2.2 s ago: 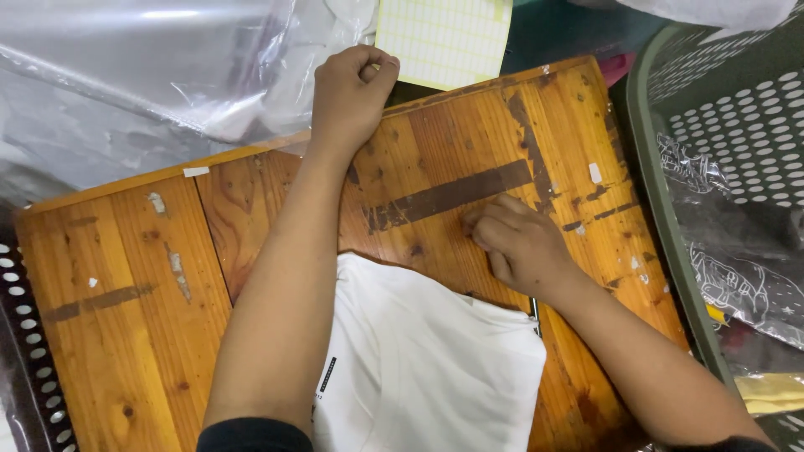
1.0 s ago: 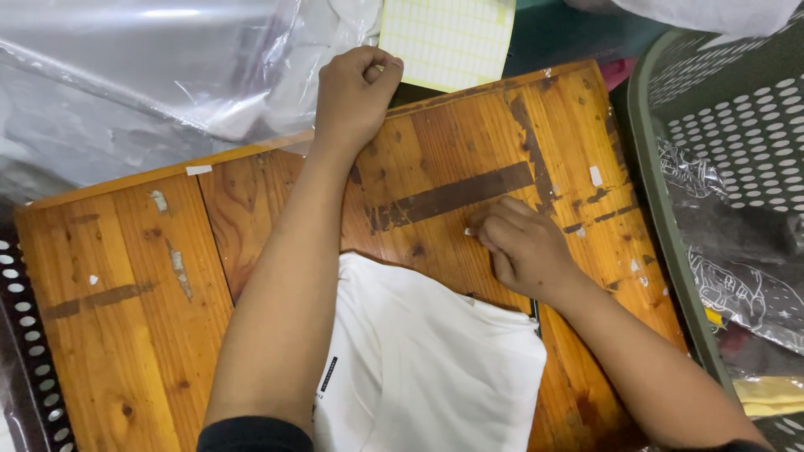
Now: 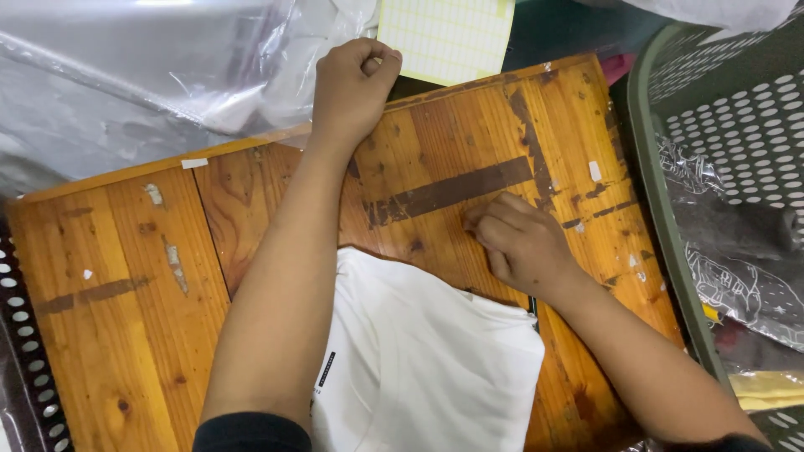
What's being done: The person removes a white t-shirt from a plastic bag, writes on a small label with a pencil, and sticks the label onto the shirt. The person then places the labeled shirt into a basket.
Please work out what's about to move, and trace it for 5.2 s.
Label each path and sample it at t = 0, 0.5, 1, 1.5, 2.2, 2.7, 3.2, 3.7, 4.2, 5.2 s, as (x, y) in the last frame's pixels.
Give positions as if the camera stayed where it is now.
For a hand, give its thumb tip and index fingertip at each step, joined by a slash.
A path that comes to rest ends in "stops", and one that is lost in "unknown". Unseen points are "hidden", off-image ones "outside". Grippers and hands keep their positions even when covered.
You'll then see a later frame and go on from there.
small white label: (466, 226) (466, 227) (466, 227) hidden hidden hidden (474, 229) (486, 227) (498, 231) (354, 351)
left hand: (393, 58)/(400, 73) (393, 58)/(399, 75) (394, 58)/(400, 75) (393, 58)/(399, 74) (393, 58)/(397, 77) (395, 59)/(398, 78) (395, 59)/(399, 75) (397, 58)/(400, 74) (408, 44)/(411, 62) (369, 381)/(354, 369)
right hand: (495, 220)/(485, 242) (498, 222)/(490, 244) (488, 221)/(488, 242) (491, 218)/(479, 238) (498, 216)/(471, 233) (474, 226)/(470, 234) (483, 219)/(468, 217) (497, 215)/(485, 220) (505, 225)/(504, 220) (366, 336)/(297, 312)

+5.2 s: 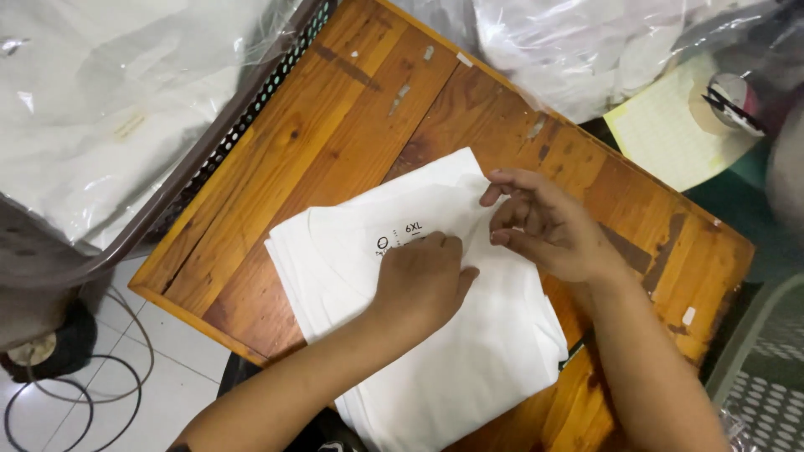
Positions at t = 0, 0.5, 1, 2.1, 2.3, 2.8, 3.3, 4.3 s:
small white label: (492, 239) (506, 235) (495, 249) (491, 254) (491, 256) (484, 255) (483, 255) (477, 249)
left hand: (464, 272)/(450, 261) (466, 273)/(465, 262) (467, 271)/(476, 246) (477, 287)/(486, 236) (478, 286)/(485, 237) (479, 288)/(485, 239) (474, 286)/(482, 235) (468, 264)/(474, 258)
right hand: (503, 239)/(499, 180) (506, 233)/(502, 231) (498, 240)/(488, 238) (504, 254)/(512, 232) (500, 258)/(511, 235) (492, 253)/(490, 240) (491, 252)/(486, 235) (507, 231)/(495, 227)

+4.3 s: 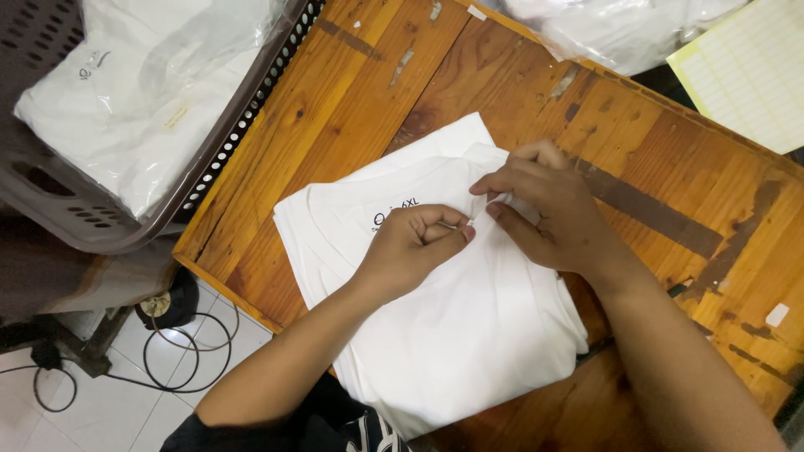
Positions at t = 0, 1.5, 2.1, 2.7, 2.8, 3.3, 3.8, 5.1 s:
right hand: (488, 201)/(473, 197) (472, 226)/(473, 223) (481, 229)/(485, 227) (475, 229)/(481, 231) (475, 231)/(480, 232) (475, 229)/(480, 231) (473, 226)/(474, 221) (490, 205)/(480, 214)

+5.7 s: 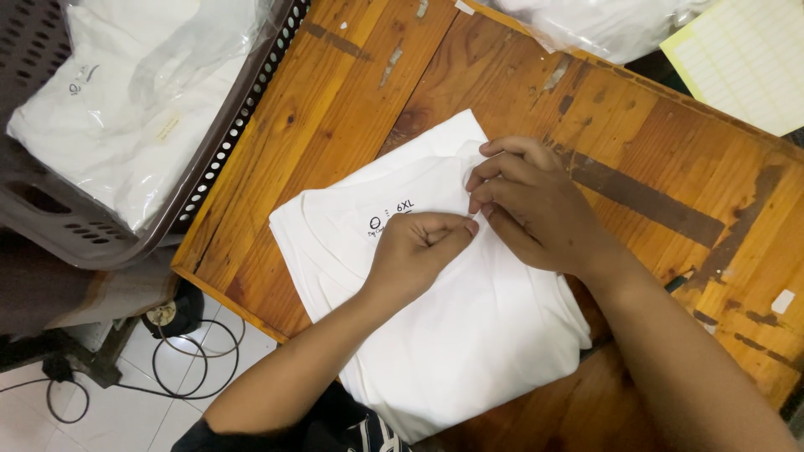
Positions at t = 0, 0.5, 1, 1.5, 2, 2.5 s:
small white label: (476, 217) (467, 221) (469, 231) (465, 231) (471, 229) (471, 228)
left hand: (464, 229)/(475, 231) (452, 217)/(463, 249) (466, 238)/(467, 256) (458, 250)/(458, 259) (458, 234)/(468, 246) (466, 235)/(468, 249)
right hand: (484, 205)/(476, 213) (481, 205)/(477, 209) (466, 228)/(474, 236) (472, 218)/(475, 234) (476, 214)/(470, 226) (472, 209)/(471, 224)

